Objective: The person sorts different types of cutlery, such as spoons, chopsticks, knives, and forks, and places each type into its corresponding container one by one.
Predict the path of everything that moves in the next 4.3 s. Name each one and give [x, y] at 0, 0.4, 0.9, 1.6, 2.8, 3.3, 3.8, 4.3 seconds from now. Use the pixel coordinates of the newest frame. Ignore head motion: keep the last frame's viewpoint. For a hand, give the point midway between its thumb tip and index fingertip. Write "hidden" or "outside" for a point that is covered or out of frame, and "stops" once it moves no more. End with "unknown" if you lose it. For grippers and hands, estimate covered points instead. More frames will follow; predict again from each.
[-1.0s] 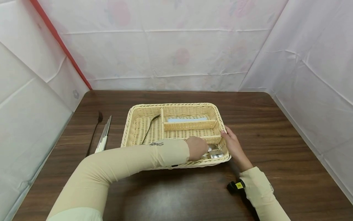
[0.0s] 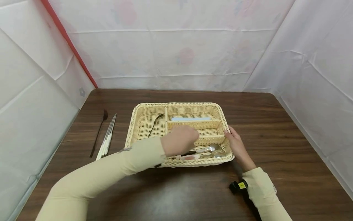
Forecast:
long dark bronze fork: [99, 131] [99, 131] [99, 131] [99, 126] [99, 124] [109, 118] [129, 120] [143, 129]
left hand: [186, 146] [138, 124] [91, 122] [93, 130] [91, 128] [103, 121] [126, 121] [137, 124]

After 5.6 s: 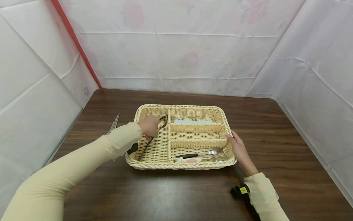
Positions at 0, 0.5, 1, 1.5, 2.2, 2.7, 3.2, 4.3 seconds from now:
left hand: [148, 134] [151, 136] [153, 137] [154, 135] [123, 117] [101, 125] [98, 138] [99, 139]

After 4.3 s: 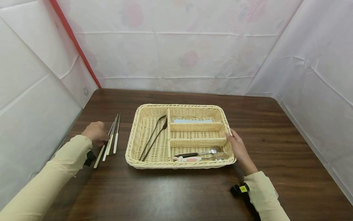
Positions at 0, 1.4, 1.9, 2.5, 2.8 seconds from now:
metal chopstick with cream handle: [104, 144] [108, 126] [126, 121] [150, 123] hidden
left hand: [99, 139] [105, 127] [126, 120] [152, 120] unknown

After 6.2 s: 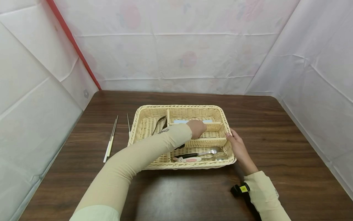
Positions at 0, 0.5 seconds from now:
left hand: [195, 135] [178, 125]

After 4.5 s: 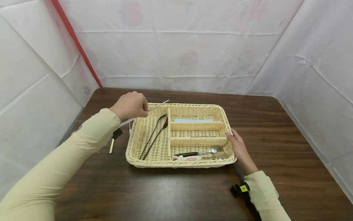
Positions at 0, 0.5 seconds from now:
metal chopstick with white handle: [144, 113] [168, 115]
left hand: [137, 113] [160, 116]

